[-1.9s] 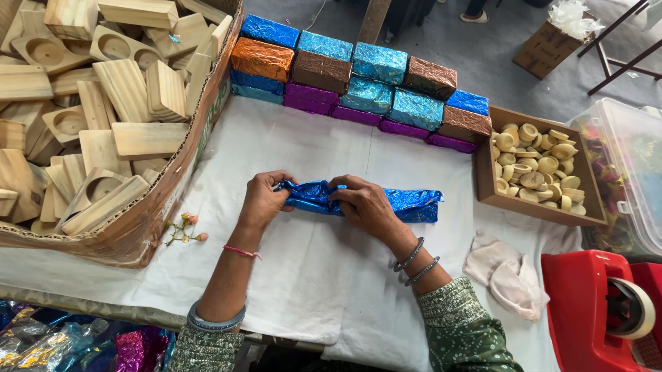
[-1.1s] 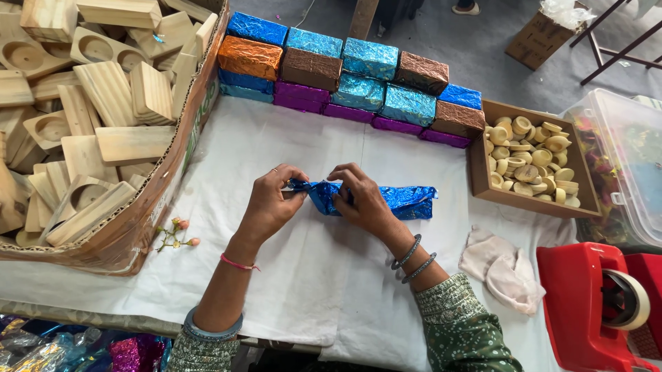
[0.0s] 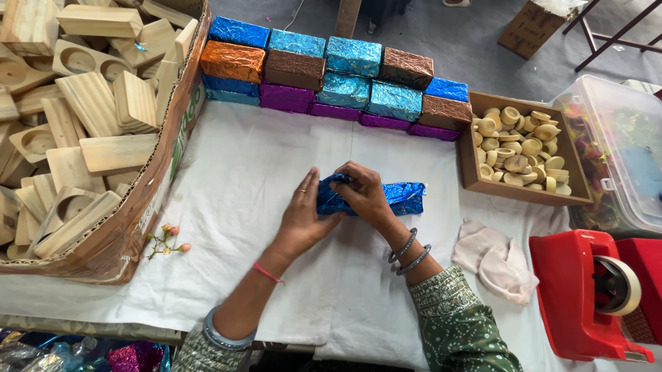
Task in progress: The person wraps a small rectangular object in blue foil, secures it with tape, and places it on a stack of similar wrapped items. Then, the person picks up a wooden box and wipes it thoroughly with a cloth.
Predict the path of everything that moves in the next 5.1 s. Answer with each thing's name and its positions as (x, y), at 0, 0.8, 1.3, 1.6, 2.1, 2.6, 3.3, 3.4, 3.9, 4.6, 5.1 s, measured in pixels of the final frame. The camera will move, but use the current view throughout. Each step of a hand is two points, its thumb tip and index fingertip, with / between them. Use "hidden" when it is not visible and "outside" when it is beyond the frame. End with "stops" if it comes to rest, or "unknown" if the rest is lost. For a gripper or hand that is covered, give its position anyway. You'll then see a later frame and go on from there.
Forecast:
left hand: (342, 216)/(315, 169) (347, 211)/(334, 175) (351, 211)/(336, 171) (352, 216)/(346, 174) (351, 209)/(354, 177) (349, 208)/(366, 183) (353, 213)/(377, 195) (355, 213)/(378, 194) (361, 212)/(377, 192) (368, 216)/(379, 191) (376, 213)/(377, 192)
right hand: (333, 185)/(336, 181) (344, 188)/(339, 180) (356, 200)/(346, 190) (358, 206)/(347, 191) (372, 211)/(359, 194) (385, 212)/(380, 194) (423, 187)/(425, 179) (418, 191)/(419, 183) (415, 208)/(408, 192) (402, 209)/(402, 204) (384, 210)/(397, 202)

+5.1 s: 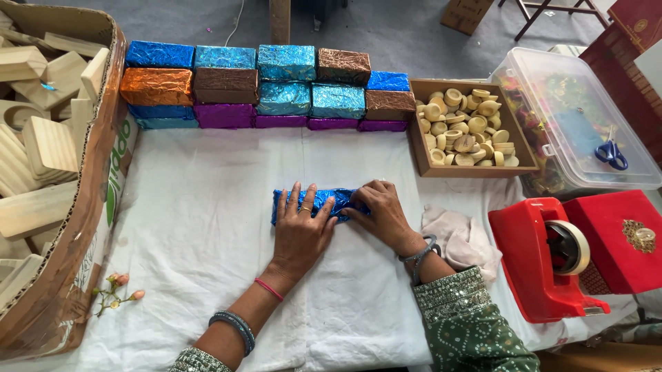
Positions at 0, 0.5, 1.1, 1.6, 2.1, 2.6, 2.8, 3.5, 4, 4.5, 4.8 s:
left hand: (334, 218)/(332, 197) (334, 216)/(331, 193) (332, 218)/(336, 195) (333, 220)/(334, 196) (333, 220)/(334, 197) (334, 220)/(334, 196) (334, 218)/(335, 196) (338, 222)/(319, 177) (314, 204)/(283, 165) (294, 193)/(291, 164) (303, 221)/(300, 204)
right hand: (343, 213)/(355, 203) (347, 216)/(347, 210) (349, 209)/(346, 198) (366, 195)/(364, 181) (362, 213)/(365, 208) (364, 209)/(375, 203) (363, 201)/(373, 197) (336, 193)/(341, 183) (322, 201)/(306, 189) (321, 202)/(310, 199) (322, 202)/(311, 199)

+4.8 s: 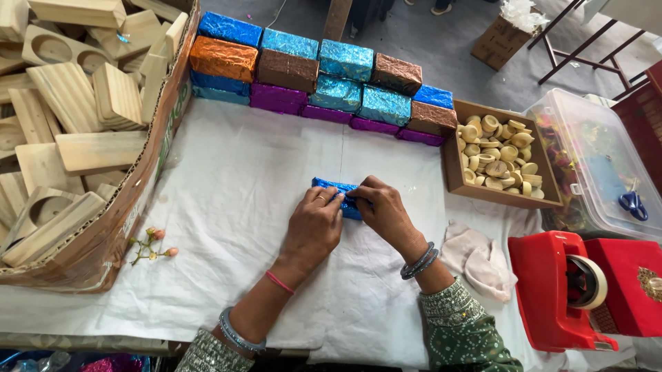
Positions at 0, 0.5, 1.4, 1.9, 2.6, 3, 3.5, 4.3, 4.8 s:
left hand: (341, 211)/(341, 195) (337, 212)/(335, 198) (341, 223)/(340, 199) (341, 225)/(339, 208) (339, 223)/(340, 202) (338, 227)/(340, 202) (337, 226)/(337, 207) (346, 228)/(343, 192) (360, 241)/(357, 198)
right hand: (359, 198)/(349, 193) (349, 200)/(350, 191) (355, 192)/(359, 192) (353, 196)/(355, 193) (363, 195)/(362, 189) (354, 192)/(359, 191) (365, 196)/(363, 194) (364, 196)/(366, 194) (367, 189)/(370, 186)

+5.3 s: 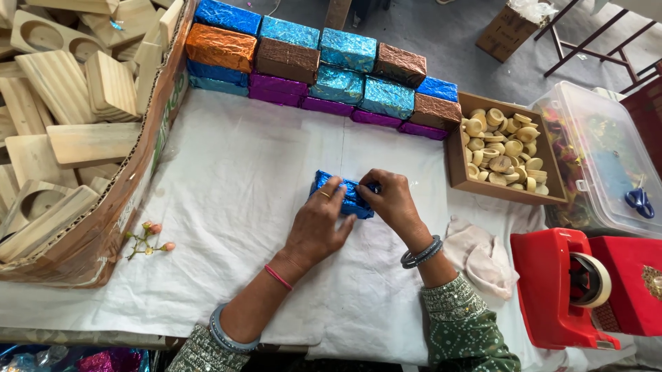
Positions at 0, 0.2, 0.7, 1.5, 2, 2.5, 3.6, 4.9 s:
blue foil-wrapped block: (344, 194) (343, 194) (341, 195) (342, 194) (343, 194) (342, 194) (343, 193) (365, 199)
left hand: (354, 219)/(342, 186) (356, 227)/(346, 189) (352, 233)/(347, 192) (347, 211)/(340, 185) (348, 217)/(350, 181) (341, 212)/(345, 187) (341, 191)/(336, 184) (364, 198)/(366, 179)
right hand: (360, 186)/(363, 184) (361, 185)/(364, 183) (356, 179)/(360, 181) (370, 177)/(367, 173) (356, 182)/(359, 181) (360, 181)/(356, 174) (352, 187)/(346, 178) (373, 196)/(374, 188)

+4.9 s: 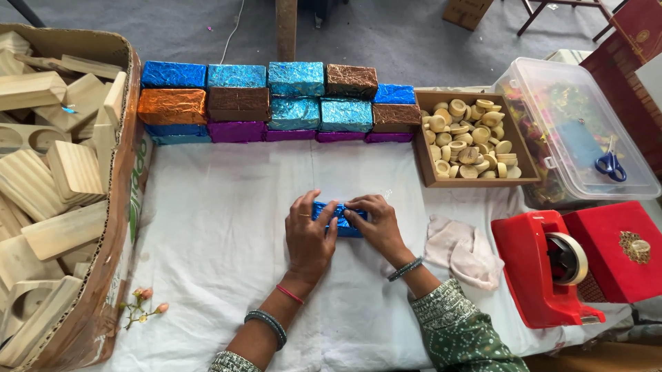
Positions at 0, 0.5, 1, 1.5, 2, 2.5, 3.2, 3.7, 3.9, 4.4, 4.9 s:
piece of clear tape: hidden hidden hidden hidden hidden (604, 293) (596, 314) (477, 264) (434, 246) (331, 202) (334, 203)
left hand: (335, 220)/(334, 202) (337, 222)/(340, 208) (330, 221)/(332, 208) (334, 221)/(336, 209) (333, 221)/(335, 210) (333, 221)/(335, 210) (331, 219)/(333, 208) (326, 217)/(326, 204) (326, 218)/(324, 207) (331, 215)/(317, 201) (332, 214)/(318, 195)
right hand: (346, 214)/(347, 205) (348, 204)/(352, 200) (351, 226)/(353, 203) (613, 295)/(616, 291) (596, 292)/(587, 292) (625, 307)/(618, 312) (601, 322)/(595, 319) (504, 294)/(498, 285) (384, 231)/(379, 227) (335, 196)/(333, 195) (329, 197)/(332, 190)

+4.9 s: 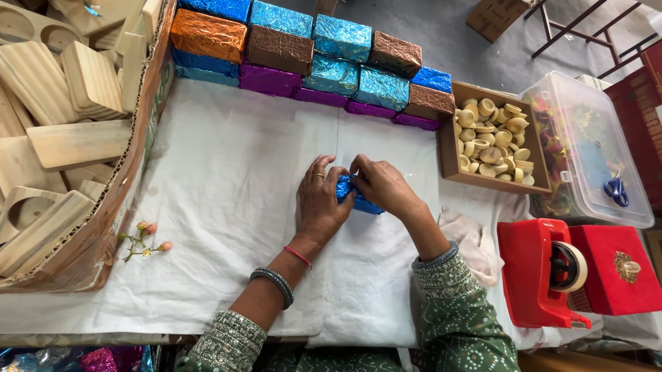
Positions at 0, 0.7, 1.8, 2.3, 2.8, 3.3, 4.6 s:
blue foil-wrapped block: (356, 193) (361, 194) (355, 178) (355, 181) (358, 185) (356, 184) (349, 61)
left hand: (353, 195)/(343, 172) (355, 195)/(345, 181) (332, 176)/(320, 156) (330, 184)/(325, 150) (335, 182)/(316, 151) (338, 184)/(321, 156) (333, 174)/(322, 157)
right hand: (351, 177)/(355, 170) (393, 168)/(395, 171) (386, 186)/(391, 168) (382, 192)/(385, 168) (377, 199)/(392, 164) (370, 206)/(384, 167) (353, 81)/(359, 47)

